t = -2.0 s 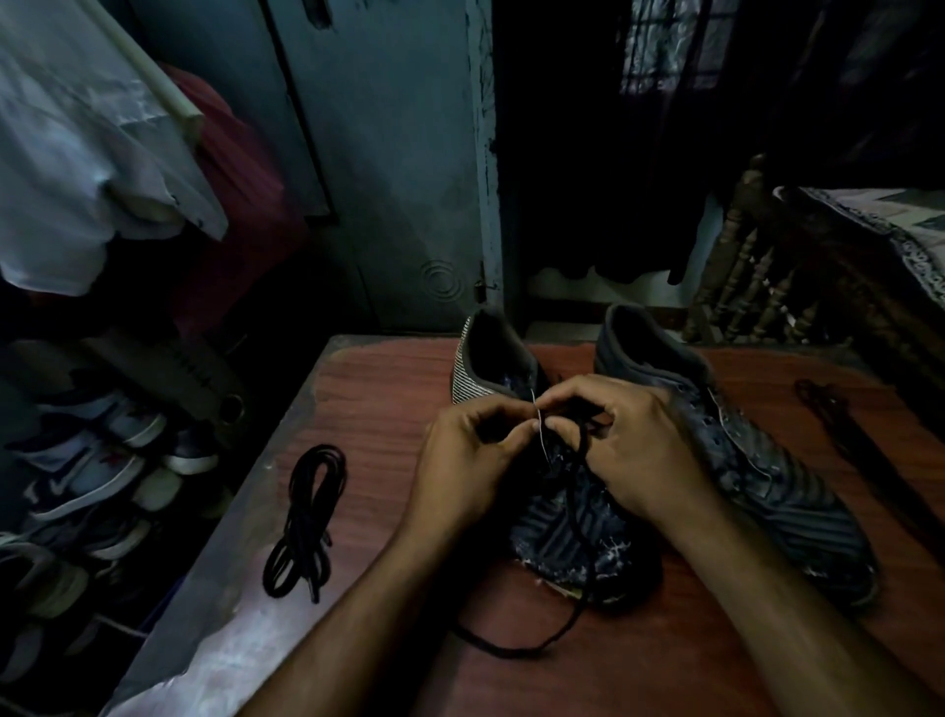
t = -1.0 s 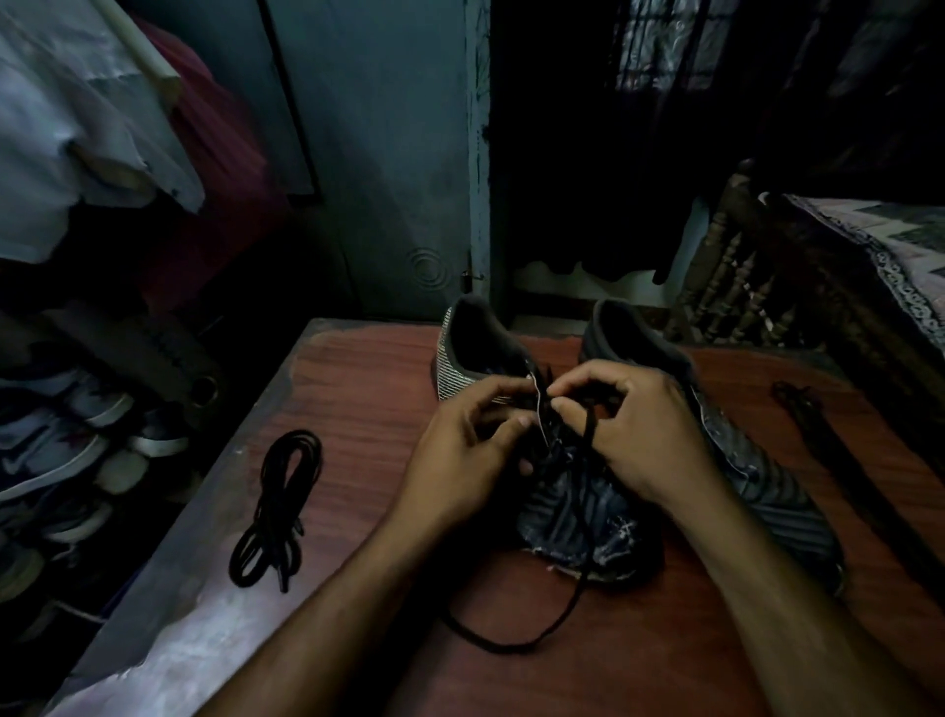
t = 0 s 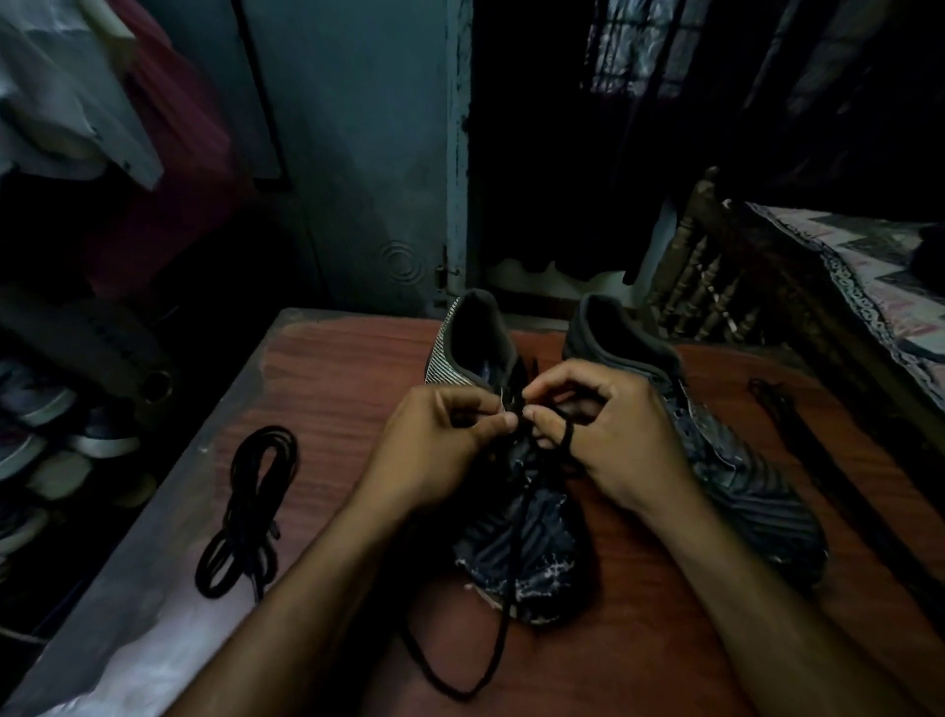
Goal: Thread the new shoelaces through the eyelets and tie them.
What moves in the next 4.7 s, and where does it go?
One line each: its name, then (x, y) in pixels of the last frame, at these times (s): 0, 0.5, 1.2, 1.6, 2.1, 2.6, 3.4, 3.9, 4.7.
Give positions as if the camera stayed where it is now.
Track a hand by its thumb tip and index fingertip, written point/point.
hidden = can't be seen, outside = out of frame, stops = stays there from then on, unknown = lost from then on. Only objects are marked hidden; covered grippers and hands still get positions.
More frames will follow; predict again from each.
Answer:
worn dark striped sports shoe: (509, 470) (519, 472) (532, 473) (515, 450) (511, 445) (510, 443) (513, 449) (515, 469) (519, 469)
black shoelace: (515, 554) (542, 556) (574, 570) (600, 643) (492, 528) (512, 379) (523, 396) (553, 464) (555, 476)
left hand: (512, 419)/(515, 434) (508, 435)/(519, 422) (525, 429)/(534, 417) (495, 408)/(499, 414) (436, 358)/(445, 358) (419, 341)/(422, 349) (432, 344)/(435, 354) (480, 415)/(498, 397) (510, 426)/(512, 417)
right hand: (529, 411)/(529, 397) (530, 425)/(533, 390) (533, 419)/(555, 385) (500, 456)/(524, 398) (497, 459)/(526, 399) (500, 455)/(527, 404) (521, 433)/(525, 416) (523, 439)/(514, 425) (526, 425)/(539, 427)

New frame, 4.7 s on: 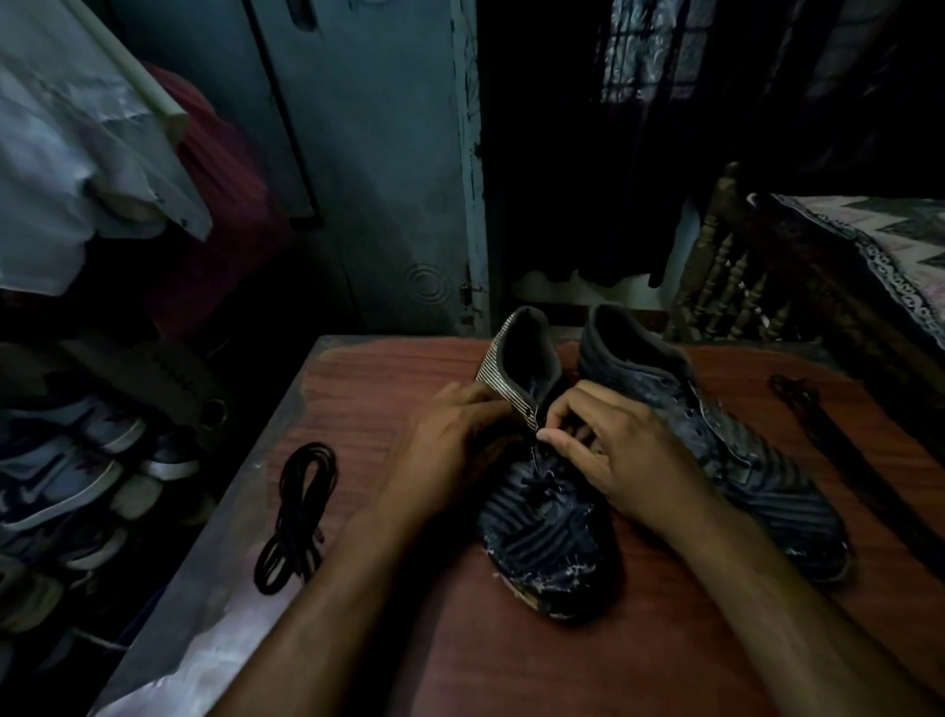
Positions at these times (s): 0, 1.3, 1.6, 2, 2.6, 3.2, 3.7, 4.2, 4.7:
worn dark striped sports shoe: (536, 473) (534, 470) (527, 475) (513, 492) (498, 486) (495, 468) (508, 446) (522, 435) (522, 440)
black shoelace: (540, 466) (540, 466) (540, 466) (540, 466) (540, 466) (488, 485) (495, 483) (416, 564) hidden
left hand: (526, 434)/(528, 425) (506, 395)/(512, 398) (497, 381)/(508, 371) (467, 366)/(461, 414) (499, 400)/(477, 364) (488, 387)/(453, 340) (481, 399)/(478, 390) (490, 408)/(486, 350) (485, 401)/(484, 372)
right hand: (539, 431)/(552, 433) (549, 441)/(532, 388) (536, 436)/(530, 400) (523, 447)/(530, 436) (523, 470)/(513, 409) (523, 467)/(529, 460) (553, 439)/(538, 440) (529, 438)/(599, 480) (329, 188)/(290, 216)

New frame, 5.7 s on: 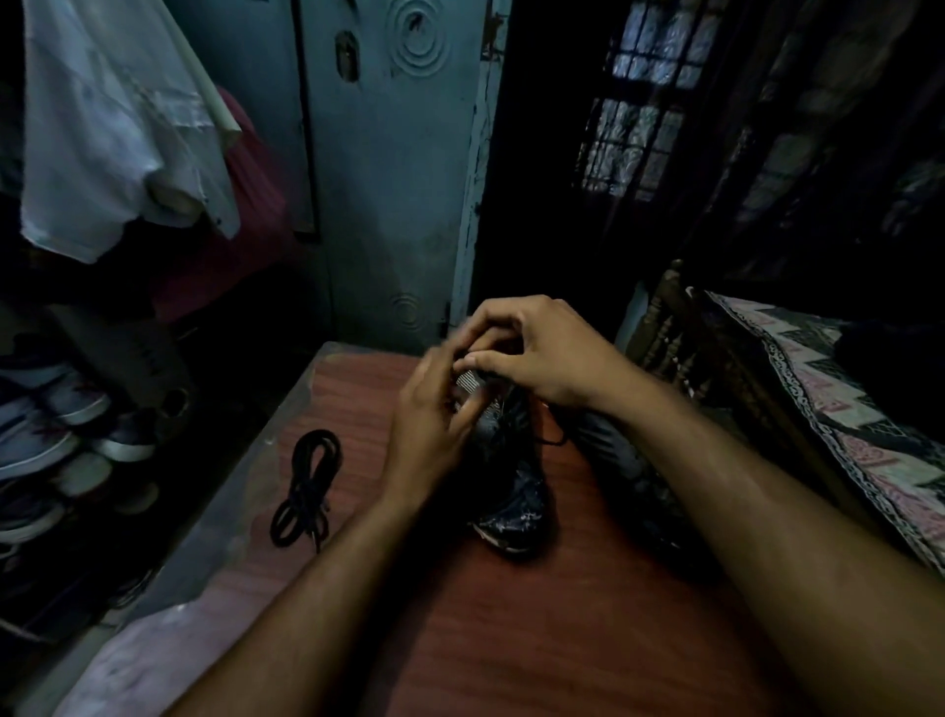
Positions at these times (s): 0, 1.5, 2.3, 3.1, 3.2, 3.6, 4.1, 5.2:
black shoelace: (472, 377) (469, 421) (495, 447) (492, 452) (491, 452) (492, 453) (487, 451) (531, 378)
left hand: (490, 377)/(481, 331) (481, 416)/(484, 402) (479, 428)/(484, 420) (489, 440)/(480, 388) (494, 441)/(481, 388) (492, 442)/(483, 385) (494, 437)/(494, 378) (472, 439)/(490, 388)
right hand: (465, 362)/(465, 350) (485, 411)/(482, 412) (499, 427)/(497, 419) (500, 437)/(500, 436) (500, 436)/(500, 435) (497, 436)/(504, 437) (501, 435)/(506, 437) (571, 320)/(565, 339)

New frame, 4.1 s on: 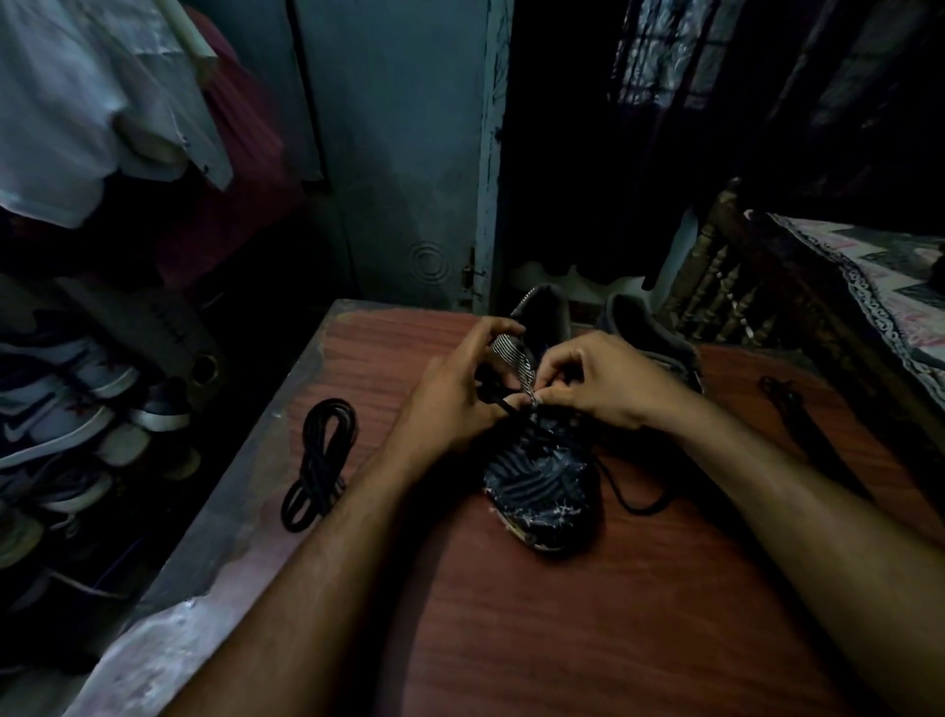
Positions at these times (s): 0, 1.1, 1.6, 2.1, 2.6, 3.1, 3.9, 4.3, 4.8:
black shoelace: (520, 417) (571, 331) (547, 395) (556, 385) (575, 375) (652, 288) (562, 367) (548, 369) (536, 365)
left hand: (527, 400)/(524, 331) (502, 402)/(520, 342) (511, 404)/(529, 389) (506, 378)/(510, 378) (495, 394)/(520, 333) (507, 361)/(541, 329) (513, 331)/(535, 322) (532, 368)/(536, 364) (509, 357)/(532, 348)
right hand: (536, 396)/(541, 399) (622, 250)/(615, 276) (563, 401)/(570, 375) (575, 356)/(580, 365) (615, 357)/(641, 390) (676, 180)/(686, 250) (576, 351)/(595, 399) (563, 348)/(576, 391) (556, 378)/(536, 346)

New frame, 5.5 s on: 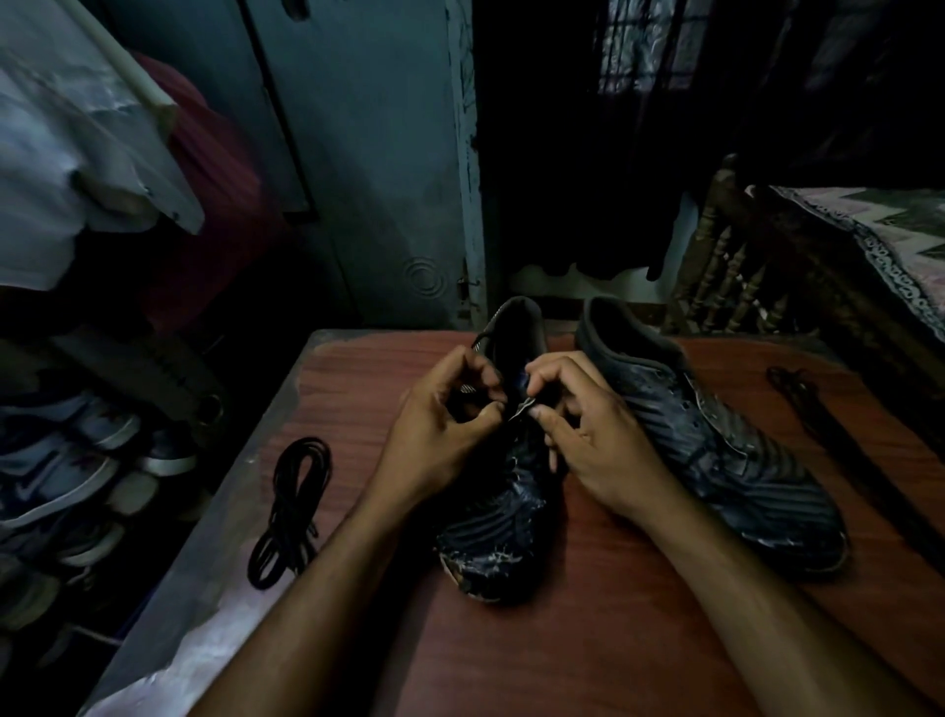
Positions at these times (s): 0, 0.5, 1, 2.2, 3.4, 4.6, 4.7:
worn dark striped sports shoe: (505, 455) (506, 457) (505, 453) (496, 447) (544, 505) (557, 491) (557, 491)
black shoelace: (506, 411) (505, 409) (509, 411) (615, 381) (489, 411) (534, 397) (531, 403)
left hand: (497, 408)/(497, 396) (509, 405)/(502, 389) (503, 398)/(500, 378) (457, 393)/(480, 354) (497, 389)/(491, 404) (482, 453)/(498, 462) (467, 466)/(495, 472)
right hand: (535, 405)/(532, 396) (527, 406)/(521, 392) (521, 399)/(534, 402) (749, 281)/(729, 305) (497, 433)/(493, 360) (586, 334)/(568, 380) (593, 329)/(582, 386)

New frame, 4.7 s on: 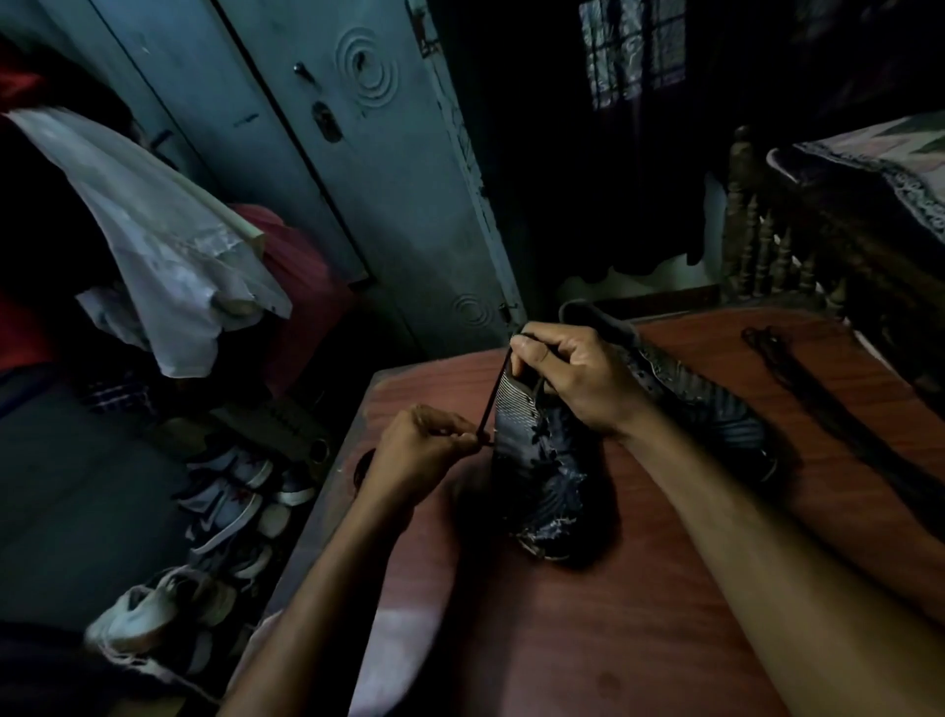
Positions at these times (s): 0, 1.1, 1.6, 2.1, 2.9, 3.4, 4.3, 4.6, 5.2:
black shoelace: (496, 390) hidden (487, 402) (490, 378) (515, 393) (530, 418) (523, 413) (532, 429) (538, 433)

